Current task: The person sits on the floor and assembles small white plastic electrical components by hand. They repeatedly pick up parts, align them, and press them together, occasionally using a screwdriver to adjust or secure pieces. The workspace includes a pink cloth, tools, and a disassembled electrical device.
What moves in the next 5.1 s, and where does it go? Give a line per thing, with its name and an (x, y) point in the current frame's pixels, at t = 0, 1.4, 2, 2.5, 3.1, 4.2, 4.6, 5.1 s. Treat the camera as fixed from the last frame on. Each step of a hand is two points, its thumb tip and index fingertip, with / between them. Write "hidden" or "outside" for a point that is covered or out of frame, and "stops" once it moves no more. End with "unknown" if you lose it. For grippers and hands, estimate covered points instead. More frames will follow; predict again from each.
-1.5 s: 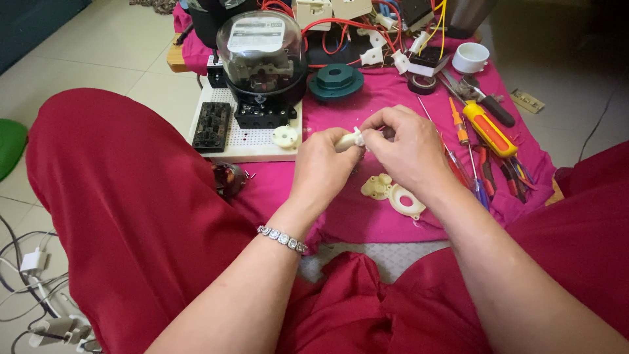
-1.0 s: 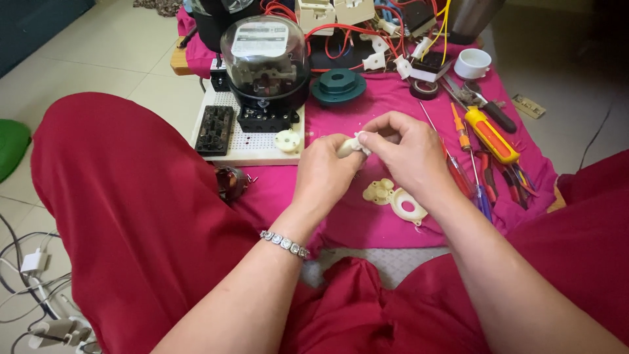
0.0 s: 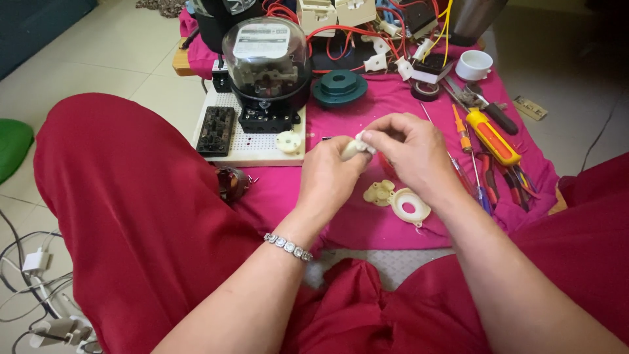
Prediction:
round cream plastic housing: (352, 148) (354, 146) (350, 140) (352, 137) (351, 137) (350, 132) (353, 135) (358, 137)
small white wad of tissue: (364, 143) (372, 124) (366, 138) (367, 133) (371, 123) (371, 128) (367, 128) (374, 128)
left hand: (365, 159)/(364, 154) (369, 155)/(366, 151) (361, 149)/(359, 141) (363, 148)/(365, 142) (362, 148)/(361, 139) (358, 142)/(359, 134) (362, 144)/(365, 135) (366, 146)/(369, 137)
right hand: (368, 142)/(367, 135) (381, 130)/(376, 119) (364, 153)/(359, 130) (377, 139)/(372, 129) (380, 133)/(377, 119) (376, 130)/(381, 122) (373, 132)/(374, 119) (379, 127)/(376, 122)

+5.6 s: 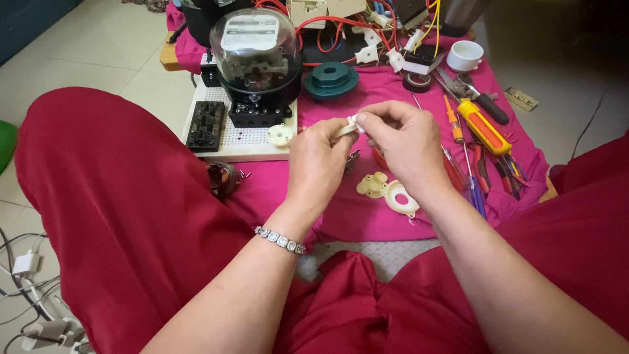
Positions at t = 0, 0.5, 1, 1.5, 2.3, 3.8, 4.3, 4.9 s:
left hand: (355, 137)/(359, 130) (357, 137)/(360, 129) (356, 139)/(360, 127) (362, 140)/(358, 130) (359, 142)/(359, 127) (352, 132)/(339, 115) (354, 140)/(342, 133) (357, 137)/(345, 123)

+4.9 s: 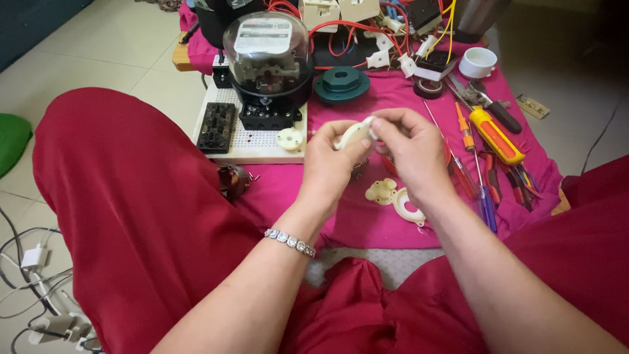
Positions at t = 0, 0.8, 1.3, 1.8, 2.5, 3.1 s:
round cream plastic housing: (355, 136) (354, 143) (355, 133) (354, 134) (355, 147) (368, 151)
small white wad of tissue: (371, 125) (367, 133) (361, 135) (359, 136) (363, 132) (365, 128)
left hand: (368, 143)/(356, 128) (369, 148)/(362, 140) (333, 116)/(346, 124) (335, 119)/(350, 125) (345, 121)/(359, 131) (358, 127)/(369, 137)
right hand: (375, 123)/(375, 116) (368, 130)/(368, 122) (363, 138)/(368, 130) (358, 140)/(360, 134) (354, 142)/(353, 135) (369, 133)/(372, 129)

